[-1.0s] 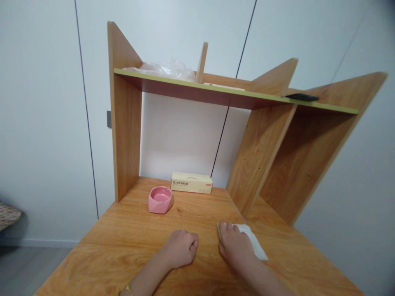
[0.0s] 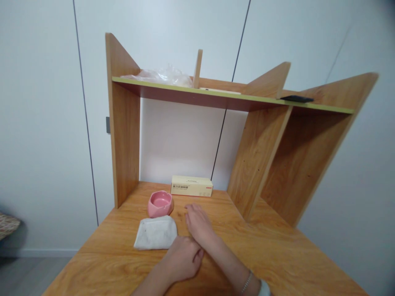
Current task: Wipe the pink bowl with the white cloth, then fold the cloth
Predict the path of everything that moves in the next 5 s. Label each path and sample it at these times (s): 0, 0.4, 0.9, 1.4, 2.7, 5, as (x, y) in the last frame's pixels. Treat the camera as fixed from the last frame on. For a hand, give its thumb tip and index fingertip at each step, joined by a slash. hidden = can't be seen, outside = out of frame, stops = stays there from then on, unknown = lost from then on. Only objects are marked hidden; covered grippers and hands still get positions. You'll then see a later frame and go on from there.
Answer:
pink faceted bowl: (160, 204) (160, 204) (160, 204) (160, 204) (160, 204) (186, 221)
white cloth: (156, 233) (156, 233) (156, 233) (156, 233) (156, 233) (209, 219)
right hand: (187, 215)/(183, 211) (203, 230)/(202, 219) (206, 231)/(202, 220) (206, 231)/(202, 220) (168, 247)/(166, 237) (216, 216)/(213, 216)

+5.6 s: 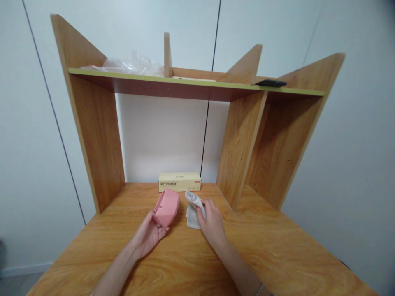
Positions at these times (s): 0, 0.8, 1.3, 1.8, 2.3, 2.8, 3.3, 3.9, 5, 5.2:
pink faceted bowl: (167, 208) (174, 213) (170, 211) (170, 212) (171, 214) (169, 211) (170, 207) (170, 217) hidden hidden
white cloth: (194, 210) (194, 219) (186, 213) (187, 221) (189, 220) (186, 217) (178, 222) (190, 223) (189, 230) (186, 230)
left hand: (161, 210)/(165, 213) (171, 215)/(165, 208) (169, 213)/(169, 210) (168, 214)/(172, 213) (166, 213)/(174, 214) (165, 212)/(171, 214) (165, 213)/(170, 216) (164, 216)/(164, 220) unknown
right hand: (200, 209)/(198, 208) (194, 213)/(191, 206) (184, 226)/(177, 224) (184, 220)/(186, 209) (186, 217)/(186, 208) (188, 218)/(185, 211) (175, 231)/(170, 225) (194, 213)/(192, 208) (189, 218)/(185, 213) (185, 221)/(182, 215)

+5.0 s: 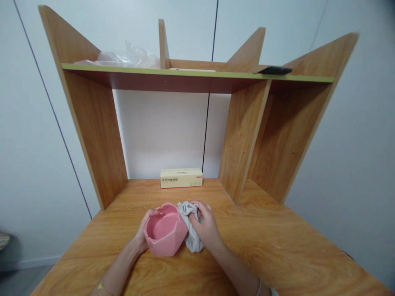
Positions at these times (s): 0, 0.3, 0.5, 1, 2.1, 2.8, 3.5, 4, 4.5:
pink faceted bowl: hidden hidden (161, 215) (167, 212) (174, 202) (167, 207) (163, 210) (164, 215) (165, 212)
white cloth: (191, 224) (188, 224) (183, 224) (187, 223) (178, 221) (176, 220) (189, 215) stops
right hand: (191, 213)/(187, 208) (186, 215)/(184, 210) (182, 223)/(179, 215) (188, 217)/(184, 209) (171, 228)/(167, 225) (180, 226)/(174, 223) (193, 212)/(188, 208) stops

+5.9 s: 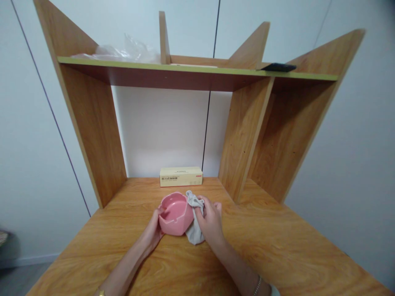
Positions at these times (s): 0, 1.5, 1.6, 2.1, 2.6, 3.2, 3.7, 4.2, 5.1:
pink faceted bowl: (175, 214) (172, 207) (173, 207) (170, 201) (171, 199) (169, 203) (170, 204) (172, 206) (172, 201)
white cloth: (194, 217) (192, 215) (191, 216) (184, 215) (178, 221) (179, 219) (189, 216) (189, 214) (185, 214)
left hand: (167, 208)/(170, 204) (165, 204)/(170, 208) (166, 205)/(171, 207) (169, 207)/(170, 204) (169, 211)/(175, 207) (160, 202)/(171, 200) (167, 212)/(172, 206) (165, 204)/(176, 204) (169, 204)/(178, 205)
right hand: (197, 206)/(194, 201) (194, 210)/(190, 201) (193, 210)/(189, 202) (185, 218)/(178, 213) (182, 227)/(175, 224) (185, 224)/(178, 220) (193, 215)/(188, 212) (193, 213)/(187, 208) (188, 216)/(183, 210)

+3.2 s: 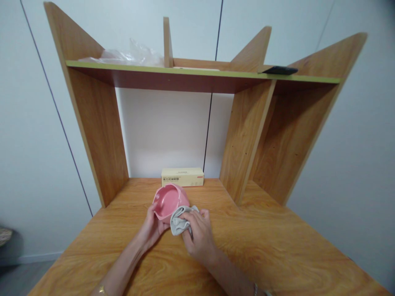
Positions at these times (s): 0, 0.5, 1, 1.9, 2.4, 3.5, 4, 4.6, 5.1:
white cloth: (181, 220) (190, 217) (190, 214) (186, 214) (183, 218) (196, 215) (195, 216) (183, 216) (184, 214)
left hand: (161, 202)/(173, 200) (168, 212)/(173, 207) (167, 204)/(177, 205) (170, 204)/(179, 206) (171, 209)/(172, 204) (163, 203)/(172, 200) (166, 201)/(174, 199) (163, 200)/(173, 196) (154, 197)/(166, 191)
right hand: (186, 225)/(179, 221) (194, 216)/(189, 212) (194, 214)/(188, 209) (190, 216)/(184, 211) (189, 219)/(180, 214) (200, 209)/(193, 205) (195, 209)/(193, 203) (186, 225)/(178, 219) (189, 221)/(182, 216)

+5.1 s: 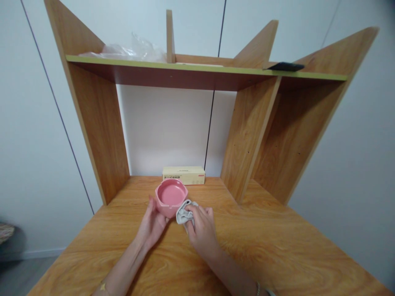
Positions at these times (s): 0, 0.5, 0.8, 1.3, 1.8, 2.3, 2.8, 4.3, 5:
pink faceted bowl: (172, 198) (177, 201) (173, 200) (176, 202) (182, 206) (181, 206) (171, 203) (202, 194) (220, 202)
white cloth: (185, 212) (197, 215) (187, 213) (195, 216) (192, 230) (192, 230) hidden (184, 236) (184, 236)
left hand: (156, 196)/(168, 190) (168, 207)/(172, 203) (169, 205)/(172, 201) (180, 212)/(171, 195) (187, 226)/(181, 201) (187, 224)/(180, 199) (170, 205)/(168, 199) (175, 203)/(174, 195) (169, 213)/(170, 215)
right hand: (190, 219)/(183, 214) (200, 207)/(197, 201) (190, 215)/(185, 210) (199, 207)/(195, 201) (188, 219)/(184, 224) (187, 220)/(183, 224) unknown

